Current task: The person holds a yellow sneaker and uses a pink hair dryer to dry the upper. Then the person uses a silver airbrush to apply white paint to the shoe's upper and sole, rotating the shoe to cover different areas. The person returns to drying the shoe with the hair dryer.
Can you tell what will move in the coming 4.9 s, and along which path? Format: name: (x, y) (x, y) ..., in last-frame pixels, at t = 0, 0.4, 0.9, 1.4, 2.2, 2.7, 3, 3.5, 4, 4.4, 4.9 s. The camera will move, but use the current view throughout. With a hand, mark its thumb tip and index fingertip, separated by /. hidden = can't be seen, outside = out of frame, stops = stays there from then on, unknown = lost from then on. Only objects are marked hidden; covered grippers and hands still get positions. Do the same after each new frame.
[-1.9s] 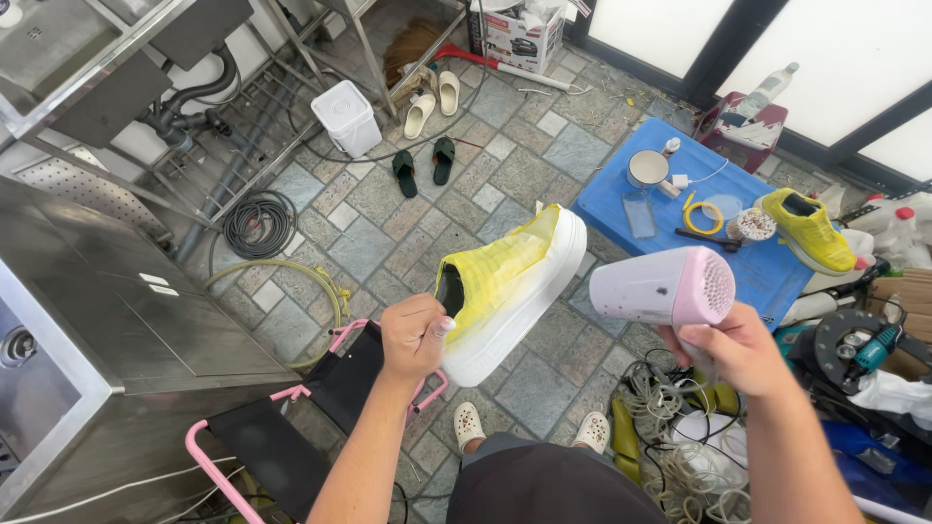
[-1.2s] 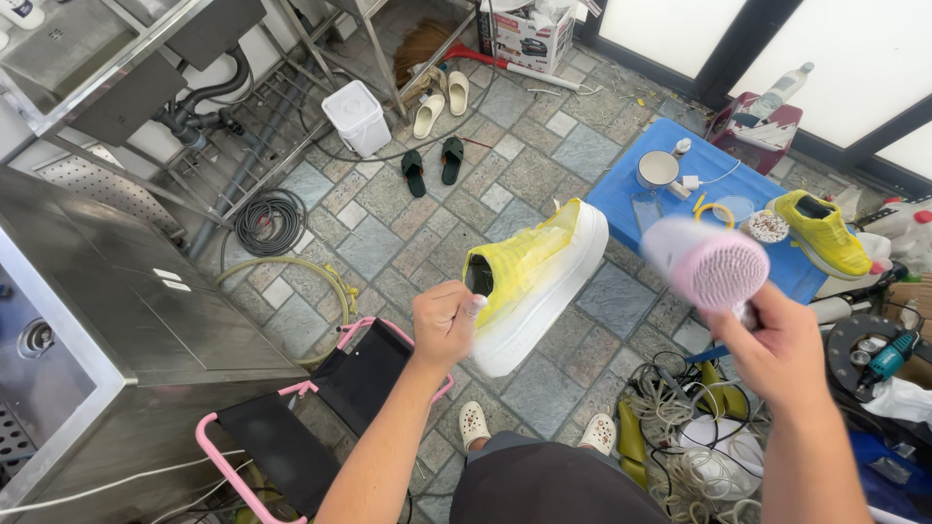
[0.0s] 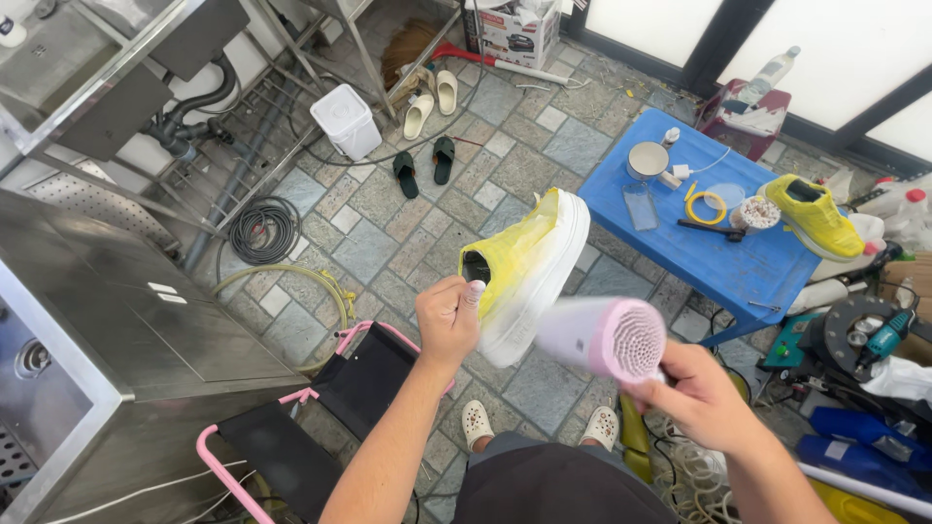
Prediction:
yellow sneaker with white sole: (524, 272) (529, 274) (537, 273) (545, 271) (530, 261) (516, 263) (505, 275) (505, 282) (507, 286) (533, 275) (523, 322)
pink hair dryer: (607, 339) (609, 356) (642, 299) (607, 357) (668, 318) (683, 318) (659, 332) (684, 292) (695, 254) (626, 303) (631, 304)
left hand: (480, 277)/(470, 302) (486, 279)/(477, 301) (480, 276)/(472, 301) (470, 267)/(463, 291) (468, 244)/(450, 257) (457, 243)/(439, 255) (442, 253)/(426, 265) (444, 265)/(430, 275) (444, 274)/(427, 286) (501, 258)/(474, 281) (544, 272)/(510, 297)
right hand: (633, 379)/(624, 365) (637, 386)/(624, 367) (648, 344)/(647, 319) (636, 401)/(616, 398) (653, 365)/(645, 335) (663, 356)/(668, 339) (666, 366)/(645, 347) (683, 327)/(664, 321) (701, 283)/(681, 286) (629, 346)/(622, 342) (640, 343)/(628, 341)

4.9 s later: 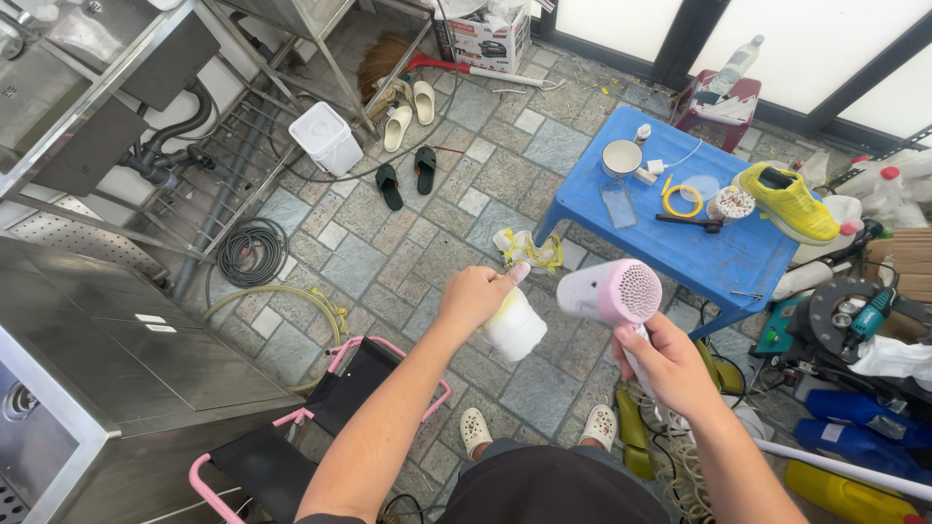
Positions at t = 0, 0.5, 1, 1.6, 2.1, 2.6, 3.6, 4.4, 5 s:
yellow sneaker with white sole: (510, 320) (508, 300) (519, 312) (517, 294) (525, 303) (510, 290) (495, 296) (485, 293) (488, 304)
pink hair dryer: (612, 294) (593, 359) (610, 324) (608, 358) (643, 293) (610, 341) (575, 329) (537, 373) (553, 359)
left hand: (525, 270)/(496, 297) (486, 256)/(506, 275) (493, 272)/(515, 286) (521, 328)/(503, 285) (526, 321)/(519, 291) (509, 302)/(490, 281) (494, 271)/(484, 267) (466, 248)/(472, 249) (474, 247)/(477, 256)
right hand: (623, 332)/(612, 331) (626, 384)/(611, 355) (635, 370)/(631, 333) (644, 377)/(625, 347) (658, 342)/(651, 310) (643, 365)/(624, 334) (595, 356)/(598, 326) (564, 386)/(558, 357) (580, 372)/(567, 340)

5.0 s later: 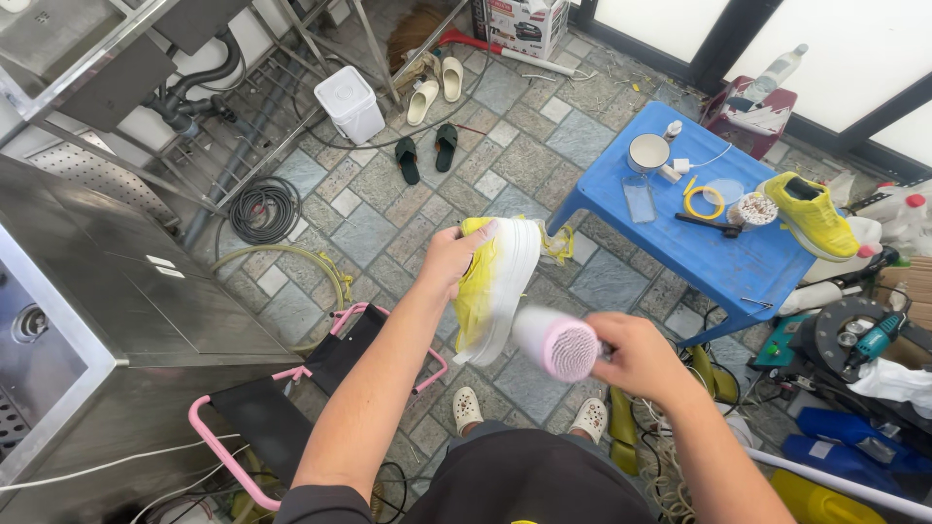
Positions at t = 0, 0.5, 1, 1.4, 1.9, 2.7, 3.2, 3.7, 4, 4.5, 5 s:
yellow sneaker with white sole: (497, 284) (495, 284) (492, 264) (468, 251) (463, 245) (477, 269) (477, 266) (478, 259) (484, 260) (493, 246) (488, 223)
pink hair dryer: (558, 344) (550, 344) (547, 330) (533, 332) (540, 290) (535, 364) (627, 296) (576, 297) (589, 308) (633, 302) (630, 289)
left hand: (492, 225)/(492, 235) (492, 223)/(491, 231) (484, 198)/(485, 211) (448, 183)/(456, 194) (441, 181)/(450, 192) (470, 223)/(470, 222) (491, 248)/(475, 237) (478, 249)/(467, 234) (467, 239)/(430, 263) (433, 228)/(424, 238) (420, 202)/(411, 213)
right hand: (582, 359)/(574, 326) (574, 368)/(571, 337) (563, 355)/(562, 326) (554, 351)/(552, 318) (551, 326)/(554, 296) (563, 378)/(554, 349) (623, 336)/(611, 324) (572, 328)/(563, 328) (581, 340)/(575, 337) (606, 327)/(606, 317) (606, 320)/(604, 317)

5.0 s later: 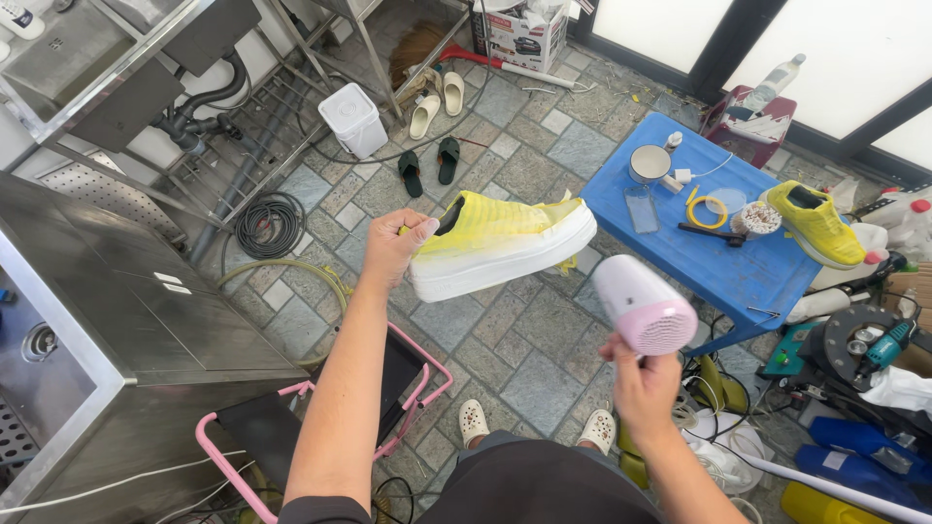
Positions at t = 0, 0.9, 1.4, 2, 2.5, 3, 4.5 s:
yellow sneaker with white sole: (501, 245) (510, 267) (522, 271) (518, 268) (509, 278) (505, 295) (523, 304)
pink hair dryer: (645, 307) (713, 298) (694, 303) (616, 324) (665, 309) (728, 281) (690, 298)
left hand: (433, 226)/(425, 237) (433, 248)/(427, 264) (444, 249)/(433, 268) (444, 249)/(436, 266) (430, 260)/(429, 265) (423, 274)/(410, 285) (460, 291)/(438, 298)
right hand: (623, 339)/(620, 335) (681, 330)/(685, 324) (663, 334)/(676, 327) (601, 367)/(598, 357) (657, 353)/(646, 342) (733, 320)/(714, 319) (688, 337)/(682, 333)

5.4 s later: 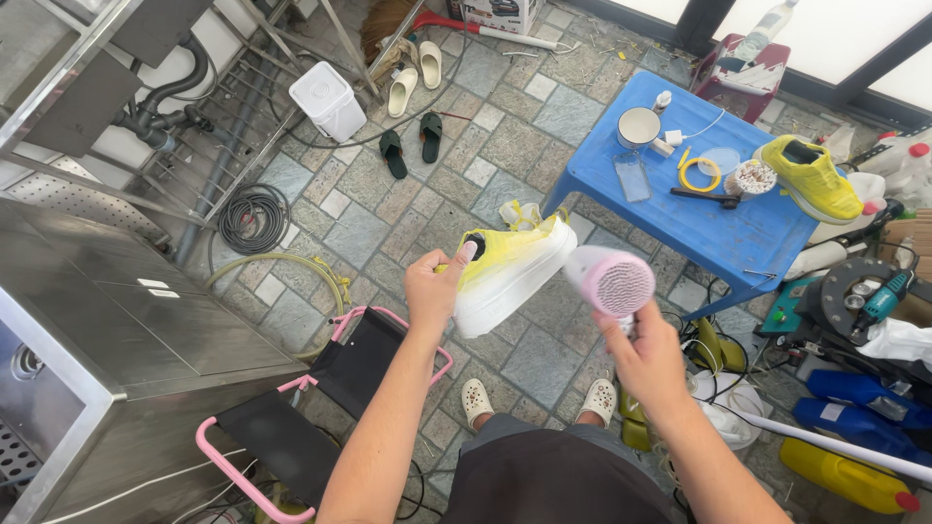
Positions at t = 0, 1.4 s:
yellow sneaker with white sole: (510, 271) (494, 283)
pink hair dryer: (612, 281) (559, 363)
left hand: (471, 249)/(454, 278) (485, 287)/(467, 280)
right hand: (600, 320)/(608, 301) (591, 394)/(583, 359)

